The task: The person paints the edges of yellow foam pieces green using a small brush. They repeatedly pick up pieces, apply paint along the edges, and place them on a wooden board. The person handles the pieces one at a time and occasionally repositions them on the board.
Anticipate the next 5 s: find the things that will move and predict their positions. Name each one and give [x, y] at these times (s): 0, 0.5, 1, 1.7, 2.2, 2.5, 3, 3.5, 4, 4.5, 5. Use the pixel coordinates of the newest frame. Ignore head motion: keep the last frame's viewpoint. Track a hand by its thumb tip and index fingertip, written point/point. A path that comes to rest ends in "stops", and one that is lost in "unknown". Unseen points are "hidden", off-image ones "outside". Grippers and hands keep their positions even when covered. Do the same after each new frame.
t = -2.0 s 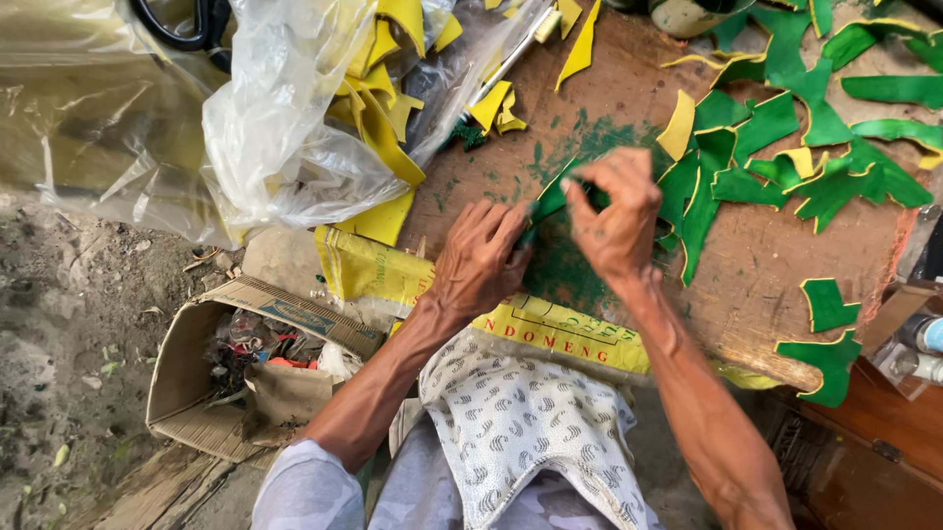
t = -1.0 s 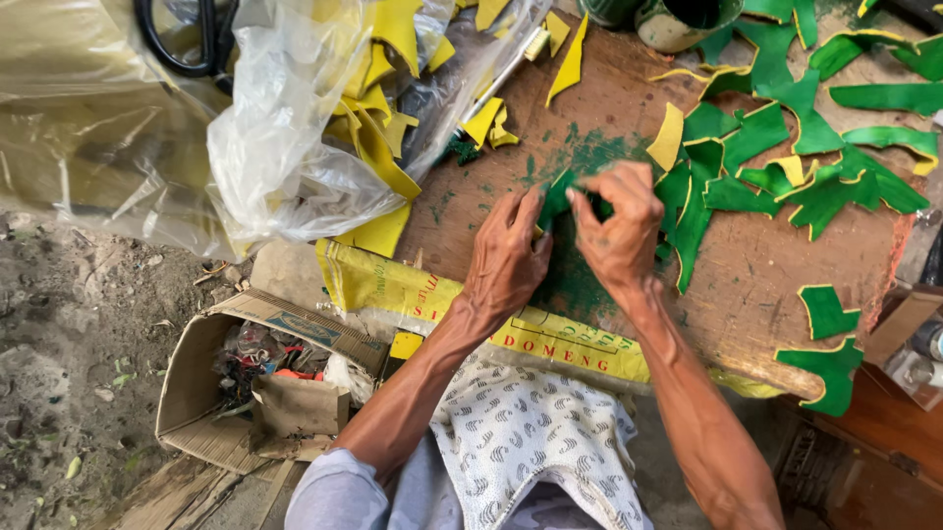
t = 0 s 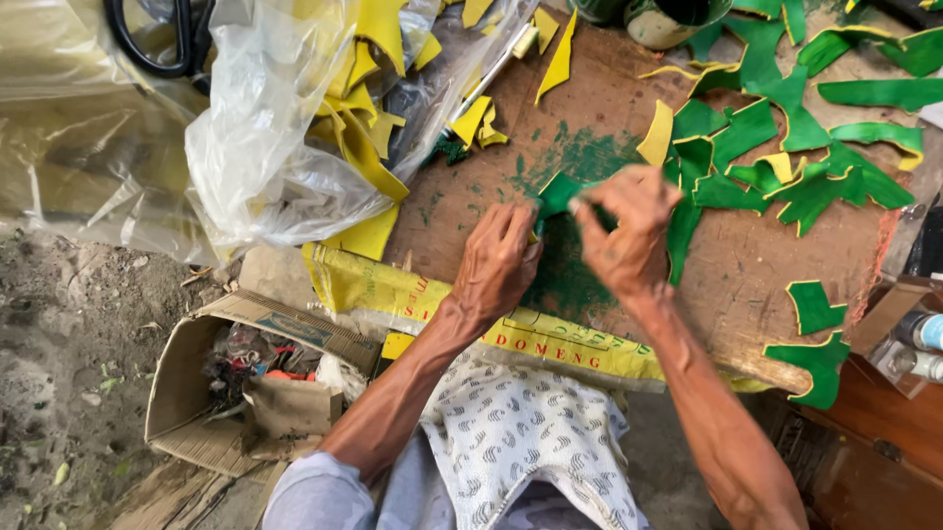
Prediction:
curved green foam piece with pointed tips: [558, 193] [562, 191] [558, 190] [548, 199] [549, 190] [547, 192] [539, 198] [550, 190] stops
small green paint applicator wad: [594, 209] [597, 217] [585, 215] [582, 188] [579, 204] [571, 210] [566, 216] [539, 229] stops
left hand: [536, 241]/[536, 205] [534, 240]/[534, 203] [533, 236]/[535, 200] [533, 232]/[529, 201] [534, 240]/[532, 213] [508, 236]/[522, 214] [491, 226]/[494, 177] [482, 222]/[482, 164] [481, 221]/[479, 162] [469, 215]/[479, 161] [478, 228]/[491, 175]
right hand: [575, 201]/[585, 195] [585, 212]/[595, 206] [572, 206]/[583, 203] [564, 183]/[575, 180] [566, 193]/[575, 188] [551, 208]/[559, 198] [544, 214]/[550, 205] [521, 226]/[527, 214] stops

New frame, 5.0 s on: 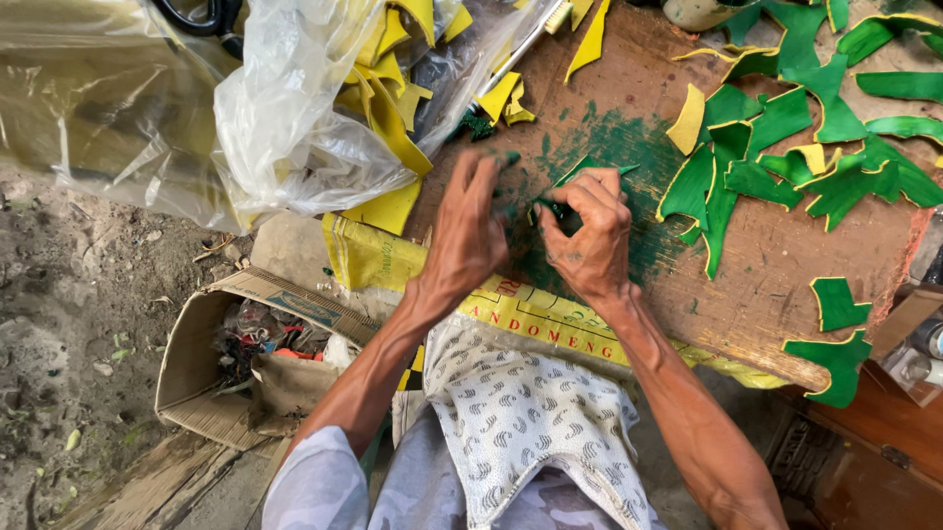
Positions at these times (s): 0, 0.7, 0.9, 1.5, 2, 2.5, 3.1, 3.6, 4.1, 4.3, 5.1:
curved green foam piece with pointed tips: [575, 174] [562, 181] [570, 174] [571, 173] [553, 192] [554, 189] [571, 176] [561, 169] [559, 170] [560, 169] [574, 171]
small green paint applicator wad: [556, 212] [571, 209] [551, 217] [554, 212] [582, 187] [587, 184] [638, 183] [608, 179] [554, 217] [603, 171] [687, 173]
left hand: [495, 212]/[511, 158] [517, 231]/[499, 165] [523, 234]/[500, 174] [526, 238]/[511, 192] [527, 239]/[517, 215] [525, 240]/[518, 219] [525, 252]/[526, 222] [520, 245]/[526, 218] [519, 241]/[526, 216] [521, 238]/[525, 216] [532, 250]/[525, 203]
right hand: [541, 208]/[551, 200] [545, 200]/[553, 192] [537, 218]/[544, 209] [537, 211]/[546, 204] [550, 171]/[564, 172] [573, 160]/[580, 170] [630, 187]/[638, 170] [590, 174]/[596, 165] [545, 210]/[548, 200] [570, 164]/[576, 159] [679, 180]/[689, 185]

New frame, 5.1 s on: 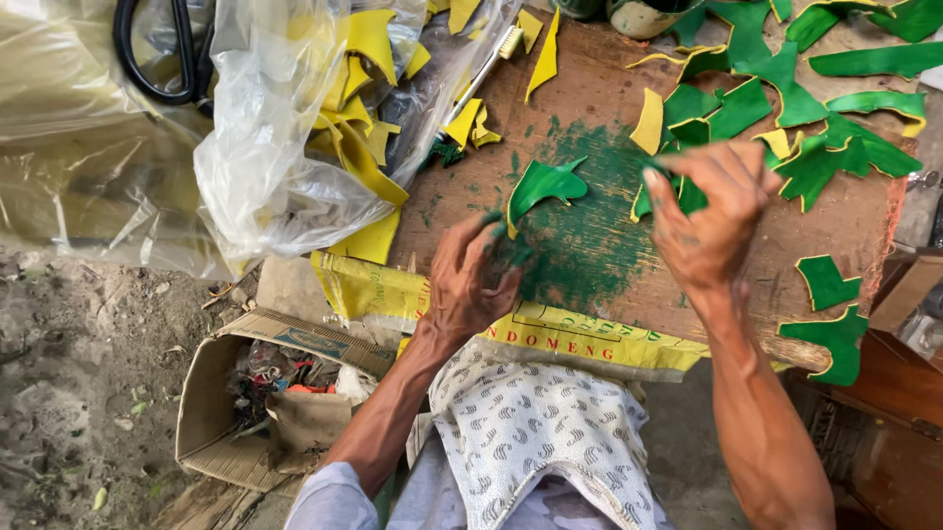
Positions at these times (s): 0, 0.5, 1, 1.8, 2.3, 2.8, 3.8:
curved green foam piece with pointed tips: [542, 184] [574, 182] [880, 268] [901, 260] stops
long green foam strip: [878, 147] [878, 147] [878, 147] [878, 147] [890, 198] [918, 259] [554, 211]
small green paint applicator wad: [657, 171] [807, 290] [884, 352] [890, 355] [882, 358] [879, 348] [550, 245]
left hand: [515, 264]/[499, 221] [536, 212]/[532, 144] [831, 267]/[897, 226] [787, 157]/[845, 139] [827, 180]/[881, 168] [779, 236]/[888, 203] [492, 252]/[478, 205]
right hand: [651, 178]/[661, 182] [816, 302]/[830, 307] [881, 359]/[893, 359] [891, 358]/[897, 358] [879, 362]/[891, 360] [879, 352]/[888, 349] [531, 242]/[533, 233]

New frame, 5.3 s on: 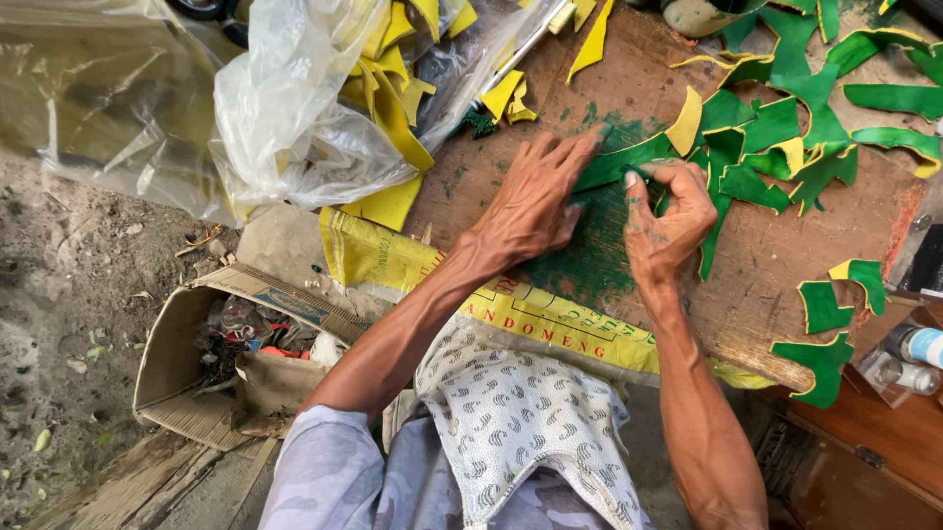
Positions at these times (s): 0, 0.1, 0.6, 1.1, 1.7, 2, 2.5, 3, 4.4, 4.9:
long green foam strip: [622, 162] [622, 161] [575, 175] [588, 167] [561, 190] [551, 190] [546, 198] [556, 177] [542, 204] [547, 194]
small green paint applicator wad: [638, 177] [638, 177] [548, 222] [537, 218] [592, 198] [547, 233] [596, 169] [548, 215] [591, 202] [614, 141]
left hand: [572, 211]/[596, 128] [573, 210]/[595, 130] [509, 243]/[515, 162] [507, 241]/[514, 157] [531, 242]/[533, 178] [521, 251]/[506, 197] [521, 253]/[497, 192] [523, 252]/[490, 187] [522, 247]/[498, 188] [521, 251]/[500, 188]
right hand: [634, 180]/[644, 172] [629, 184]/[640, 176] [544, 212]/[549, 203] [533, 210]/[540, 201] [580, 194]/[589, 183] [535, 231]/[543, 220] [559, 186]/[574, 187] [541, 191]/[556, 188] [558, 183]/[572, 186] [593, 127]/[609, 140]

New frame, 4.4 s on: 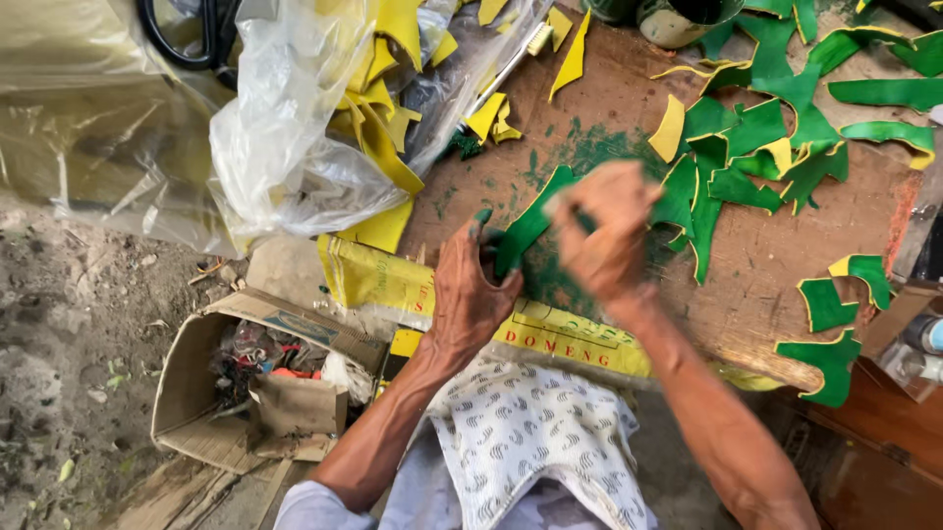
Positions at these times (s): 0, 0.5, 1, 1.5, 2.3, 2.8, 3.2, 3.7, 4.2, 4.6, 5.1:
long green foam strip: [532, 219] [537, 209] [553, 195] [547, 193] [546, 193] [545, 204] [578, 237] [849, 270] [850, 260] stops
tapered green foam piece with curled yellow tip: [891, 134] [891, 134] [891, 134] [891, 134] [891, 134] [891, 134] [891, 134] [891, 134] [891, 134] outside outside
small green paint applicator wad: [579, 216] [598, 155] [573, 238] [557, 226] [566, 228] [531, 246] [820, 252] [879, 355] [870, 348] [860, 344] [870, 333]
left hand: [514, 262]/[486, 207] [514, 266]/[489, 207] [486, 269]/[472, 212] [496, 263]/[478, 186] [520, 253]/[504, 190] [512, 273]/[486, 217] [537, 282]/[511, 216] [808, 282]/[866, 235] [831, 188]/[868, 165] [805, 172]/[841, 152] [823, 203]/[899, 155]
right hand: [545, 198]/[560, 201] [577, 143]/[593, 154] [558, 236]/[567, 231] [529, 213]/[537, 205] [551, 232]/[560, 226] [535, 207]/[549, 208] [813, 265]/[818, 275] [880, 353]/[880, 356] [869, 346]/[875, 351] [854, 339]/[866, 342] [871, 333]/[875, 334]

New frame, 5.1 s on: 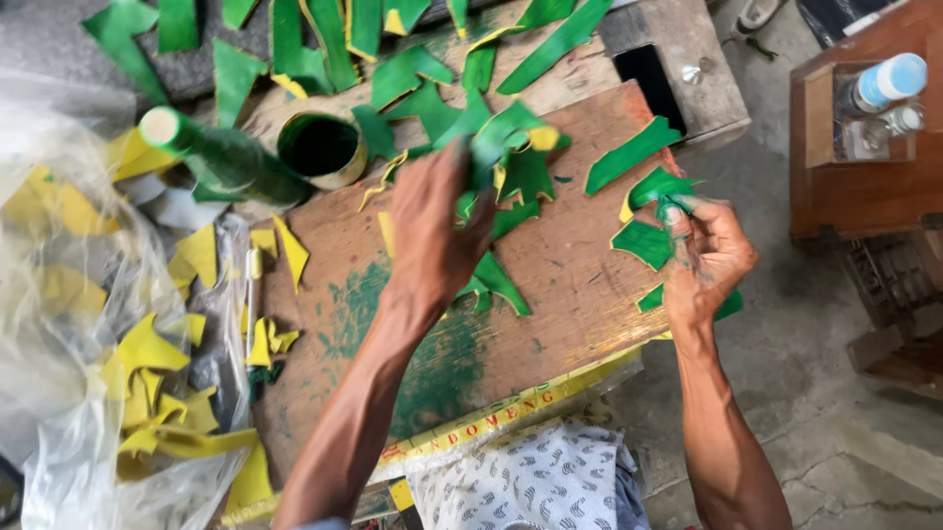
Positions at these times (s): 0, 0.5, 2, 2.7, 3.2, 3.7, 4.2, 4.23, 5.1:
tapered green foam piece with curled yellow tip: [508, 130] [341, 334] [376, 381] [367, 373] [360, 343] [341, 364] [326, 364] [328, 364] [327, 372]
small green paint applicator wad: [672, 208] [401, 305] [371, 344] [366, 333] [388, 337] [359, 375] [353, 391] [355, 392] [350, 374]
left hand: [485, 195]/[463, 144] [370, 390]/[338, 375] [365, 378]/[354, 354] [361, 385]/[338, 349] [349, 328]/[354, 284] [374, 422]/[349, 403] [329, 435]/[290, 419] [328, 436]/[289, 419] [373, 427]/[316, 414]
right hand: [670, 210]/[678, 203] [402, 311]/[403, 303] [368, 343]/[372, 335] [369, 336]/[370, 330] [393, 342]/[394, 333] [356, 381]/[353, 372] [346, 394]/[337, 393] [350, 400]/[340, 399] [338, 382]/[331, 376]

